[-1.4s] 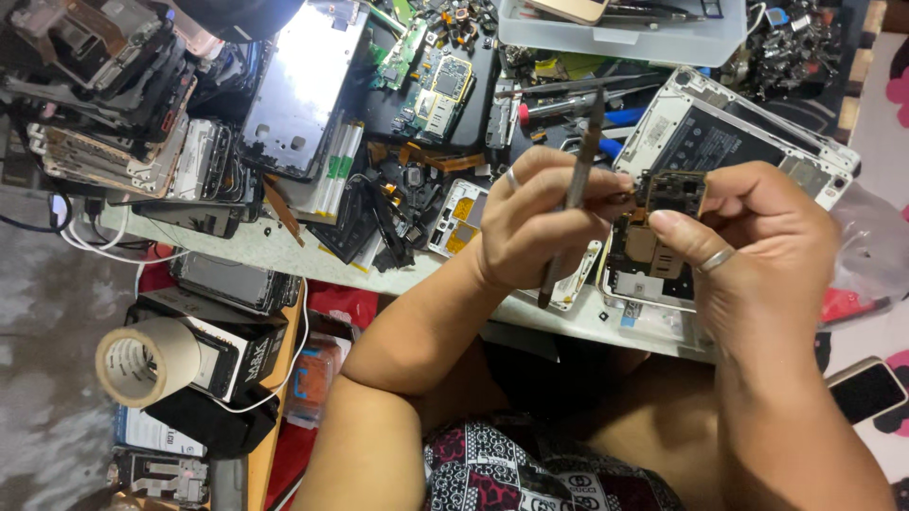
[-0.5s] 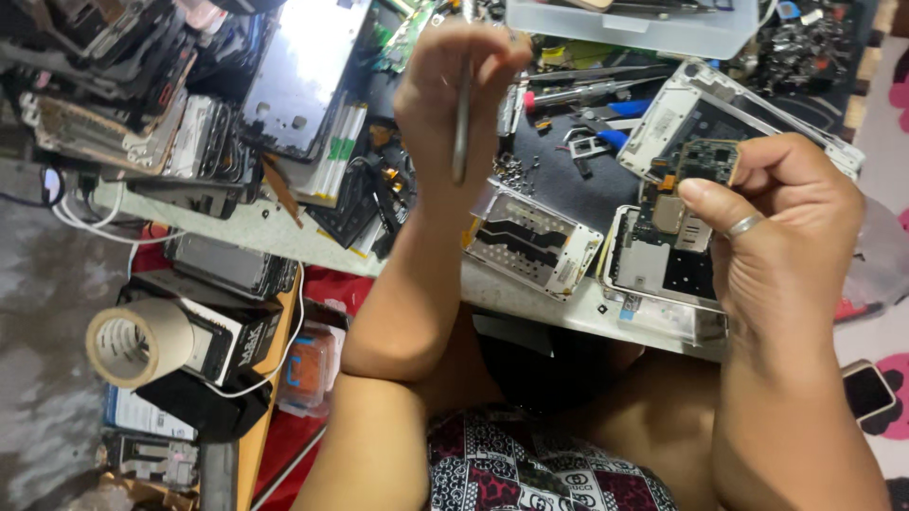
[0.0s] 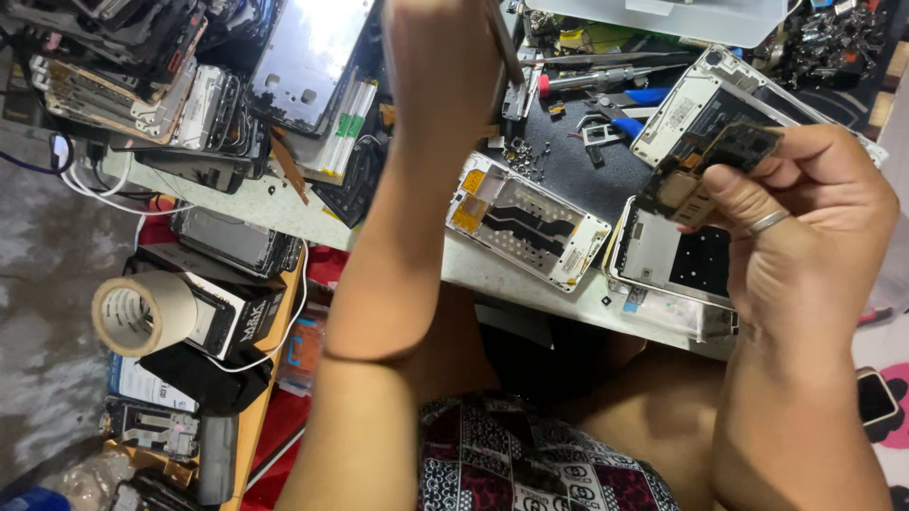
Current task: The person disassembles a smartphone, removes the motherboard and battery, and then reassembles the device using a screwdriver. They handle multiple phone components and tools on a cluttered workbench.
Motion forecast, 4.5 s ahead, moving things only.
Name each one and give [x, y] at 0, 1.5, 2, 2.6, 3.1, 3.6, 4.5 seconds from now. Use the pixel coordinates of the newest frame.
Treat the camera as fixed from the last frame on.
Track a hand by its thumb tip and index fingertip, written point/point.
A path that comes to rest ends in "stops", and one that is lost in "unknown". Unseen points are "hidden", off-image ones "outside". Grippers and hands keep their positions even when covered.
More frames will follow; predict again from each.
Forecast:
metal craft knife: hidden [425, 106] [463, 245] [473, 229] [392, 242] [403, 246] [496, 199]
white phone frame with orange tape and black ribbon cable: [528, 224] [528, 224] [528, 224] [528, 224] [486, 204] [485, 189] [595, 126]
right hand: [712, 177]/[751, 163] [507, 308]/[499, 287] [473, 351]/[477, 340] [511, 268]/[511, 232] [520, 246]/[511, 230] [504, 264]/[513, 234] [639, 193]/[669, 128]

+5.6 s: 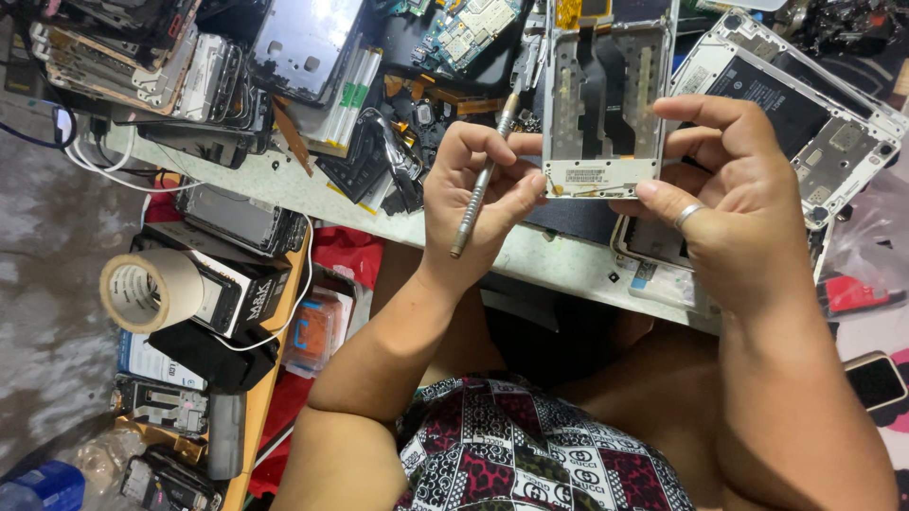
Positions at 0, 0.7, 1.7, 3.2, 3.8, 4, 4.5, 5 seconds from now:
metal craft knife: [487, 163] [344, 171] [401, 182] [445, 212] [448, 232] [448, 232] [458, 229] [449, 223]
white phone frame with orange tape and black ribbon cable: [606, 85] [492, 174] [530, 215] [540, 188] [541, 186] [542, 187] stops
left hand: [535, 178]/[508, 156] [383, 164]/[367, 161] [429, 173]/[421, 170] [456, 189]/[458, 192] [492, 226]/[462, 206] [493, 222]/[462, 205] [476, 199]/[474, 206] [470, 202]/[469, 204]
right hand: [642, 188]/[664, 108] [684, 172]/[725, 129] [545, 268]/[547, 203] [529, 231]/[533, 184] [534, 229]/[535, 186] [534, 229]/[535, 186] [530, 227]/[535, 185] [539, 229]/[541, 189]

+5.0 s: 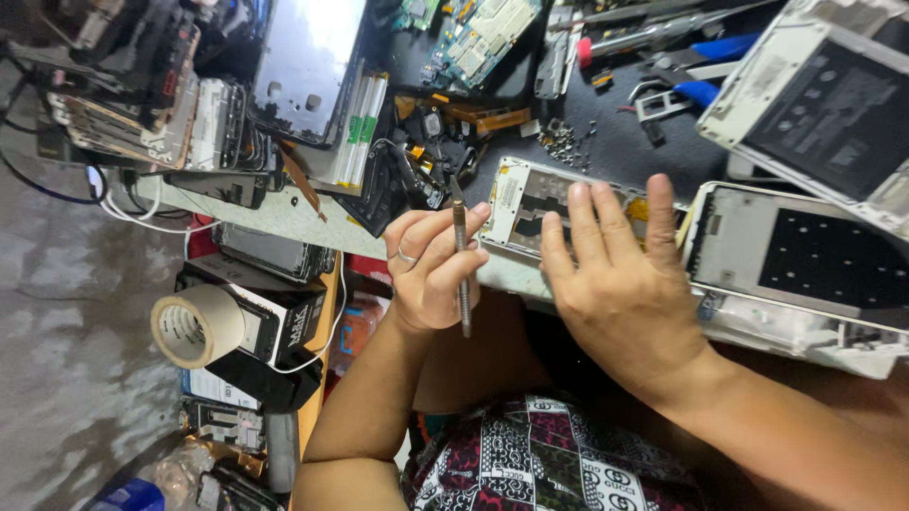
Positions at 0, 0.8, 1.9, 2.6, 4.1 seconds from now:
metal craft knife: [462, 255] [475, 266] [652, 44] stops
white phone frame with orange tape and black ribbon cable: [571, 214] [602, 232] [582, 242] [583, 256] [21, 325]
left hand: [480, 238]/[477, 247] [493, 221]/[490, 216] [593, 5]/outside [532, 233]/[567, 199] [43, 242]/[28, 227]
right hand: [563, 259]/[563, 212] [554, 288]/[550, 239] [674, 225]/[670, 218] [770, 167]/[821, 119] [769, 159]/[849, 99]

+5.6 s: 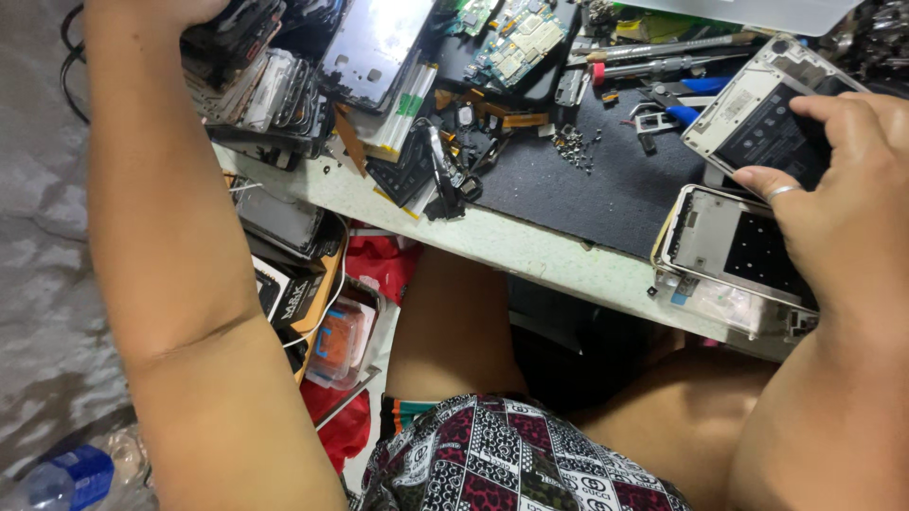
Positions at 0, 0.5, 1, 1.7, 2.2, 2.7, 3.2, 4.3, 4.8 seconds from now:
opened white phone with black battery: [778, 135] [778, 135] [778, 135] [795, 165] [773, 113] [681, 181] [532, 240] [569, 214] [579, 210]
phone back cover with dotted black pad: [746, 247] [746, 247] [746, 247] [746, 247] [746, 247] [746, 247] [746, 247] [747, 217] [742, 217]
right hand: [745, 182]/[808, 130] [745, 182]/[809, 134] [756, 197]/[829, 125] [804, 177]/[877, 86] outside [776, 165]/[804, 106] [748, 324]/[759, 245] [739, 301]/[752, 231] [725, 303]/[729, 211]

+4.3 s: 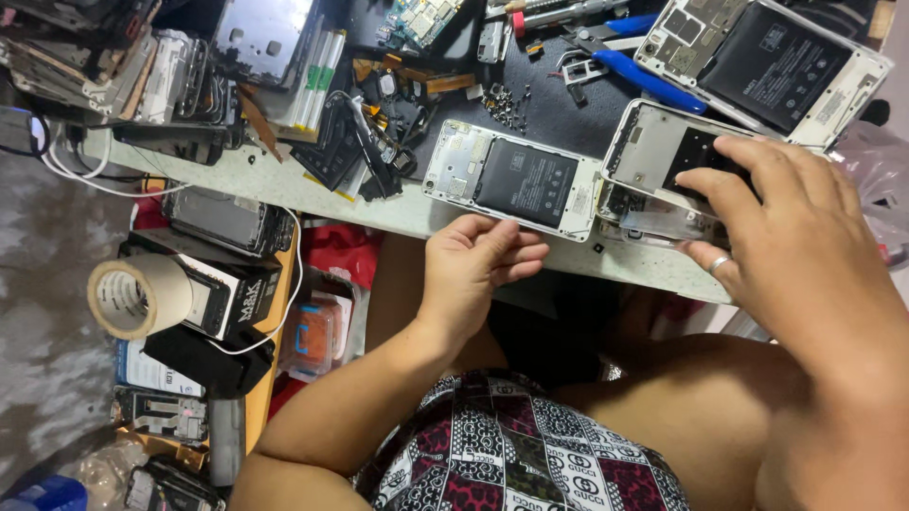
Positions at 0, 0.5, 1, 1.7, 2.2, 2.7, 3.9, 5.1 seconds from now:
phone back cover with dotted black pad: [689, 160] [686, 160] [742, 164] stops
precision screwdriver with red cap: [561, 13] [561, 13] [561, 13] [561, 13] [561, 13] outside outside [420, 92]
left hand: [508, 219]/[517, 229] [504, 216]/[512, 233] [513, 216]/[519, 233] [530, 48]/[520, 34] [541, 4]/[539, 4] [548, 6]/[543, 10] [525, 6]/outside [438, 99]/[414, 74]
right hand: [686, 249]/[691, 176] [674, 252]/[669, 157] [596, 232]/[600, 151] [546, 203]/[543, 178] [558, 202]/[538, 160] [546, 218]/[538, 164] [641, 107]/[639, 85] [525, 215]/[502, 140]

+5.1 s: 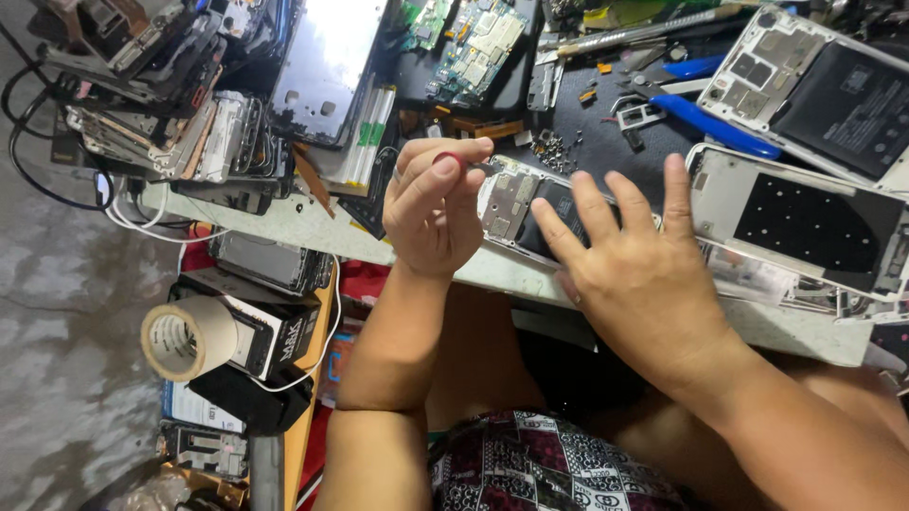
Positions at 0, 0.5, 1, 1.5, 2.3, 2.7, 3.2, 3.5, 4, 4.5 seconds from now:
precision screwdriver with red cap: [462, 168] [451, 138] [473, 133] [497, 129] [485, 136] stops
left hand: [478, 165]/[456, 149] [461, 138]/[434, 124] [483, 133]/[461, 117] [500, 137]/[487, 111] [504, 131]/[466, 116] [503, 135]/[474, 120] [491, 138]/[470, 118] [490, 133]/[465, 111] [494, 132]/[472, 108] [501, 137]/[473, 113]
right hand: [562, 268]/[539, 196] [545, 273]/[509, 219] [547, 272]/[515, 220] [547, 268]/[518, 218] [546, 269]/[521, 220] [546, 269]/[521, 219] [546, 266]/[524, 217] stops

